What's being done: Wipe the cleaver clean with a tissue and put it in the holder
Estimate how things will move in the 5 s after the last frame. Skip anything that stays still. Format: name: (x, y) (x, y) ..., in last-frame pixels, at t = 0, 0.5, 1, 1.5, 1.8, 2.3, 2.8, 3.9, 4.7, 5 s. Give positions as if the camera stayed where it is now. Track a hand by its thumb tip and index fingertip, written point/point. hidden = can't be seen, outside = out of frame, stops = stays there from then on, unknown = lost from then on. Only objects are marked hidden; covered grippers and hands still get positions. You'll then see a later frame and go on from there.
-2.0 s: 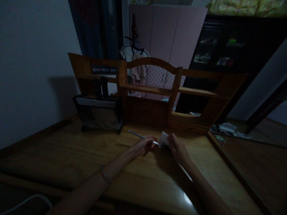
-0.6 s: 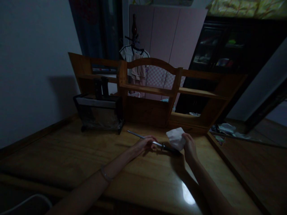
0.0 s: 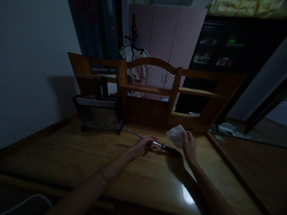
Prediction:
white tissue: (176, 136) (176, 135) (174, 135) (163, 139) (167, 145) (163, 143) (166, 142) (163, 143) (167, 143) (163, 141)
left hand: (154, 142)/(157, 141) (156, 138)/(157, 140) (157, 140)/(156, 137) (159, 142)/(159, 141) (160, 142)/(160, 141) (162, 145)/(160, 142) (161, 144)/(162, 144) (156, 141)/(156, 141) (156, 142)/(159, 141) (157, 140)/(159, 140)
right hand: (185, 133)/(182, 135) (184, 133)/(181, 134) (181, 133)/(179, 135) (168, 140)/(167, 141) (170, 138)/(169, 146) (166, 142)/(166, 147) (169, 138)/(169, 147) (167, 144)/(164, 144) (170, 142)/(168, 144) (166, 140)/(166, 143)

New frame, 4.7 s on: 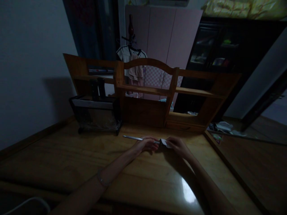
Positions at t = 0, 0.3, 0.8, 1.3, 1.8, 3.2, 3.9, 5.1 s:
white tissue: (165, 143) (161, 141) (161, 141) (168, 135) (162, 140) (164, 138) (161, 140) (164, 140)
right hand: (168, 142)/(167, 144) (164, 140)/(164, 143) (163, 140)/(164, 145) (171, 136)/(171, 140) (163, 140)/(165, 145) (166, 139)/(168, 143) (163, 141)/(164, 144) (167, 138)/(165, 142)

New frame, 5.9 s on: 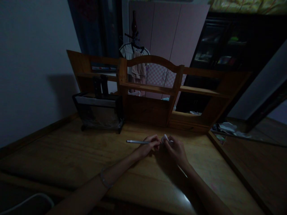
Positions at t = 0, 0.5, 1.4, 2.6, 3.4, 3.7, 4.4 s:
left hand: (160, 142)/(161, 144) (160, 142)/(160, 143) (161, 143)/(161, 144) (161, 142)/(161, 144) (159, 142)/(160, 144) (159, 143)/(160, 144) (154, 139)/(155, 140)
right hand: (166, 140)/(166, 144) (172, 135)/(171, 140) (166, 140)/(166, 143) (166, 139)/(166, 143) (168, 137)/(167, 141) (172, 135)/(168, 140) (167, 140)/(166, 144)

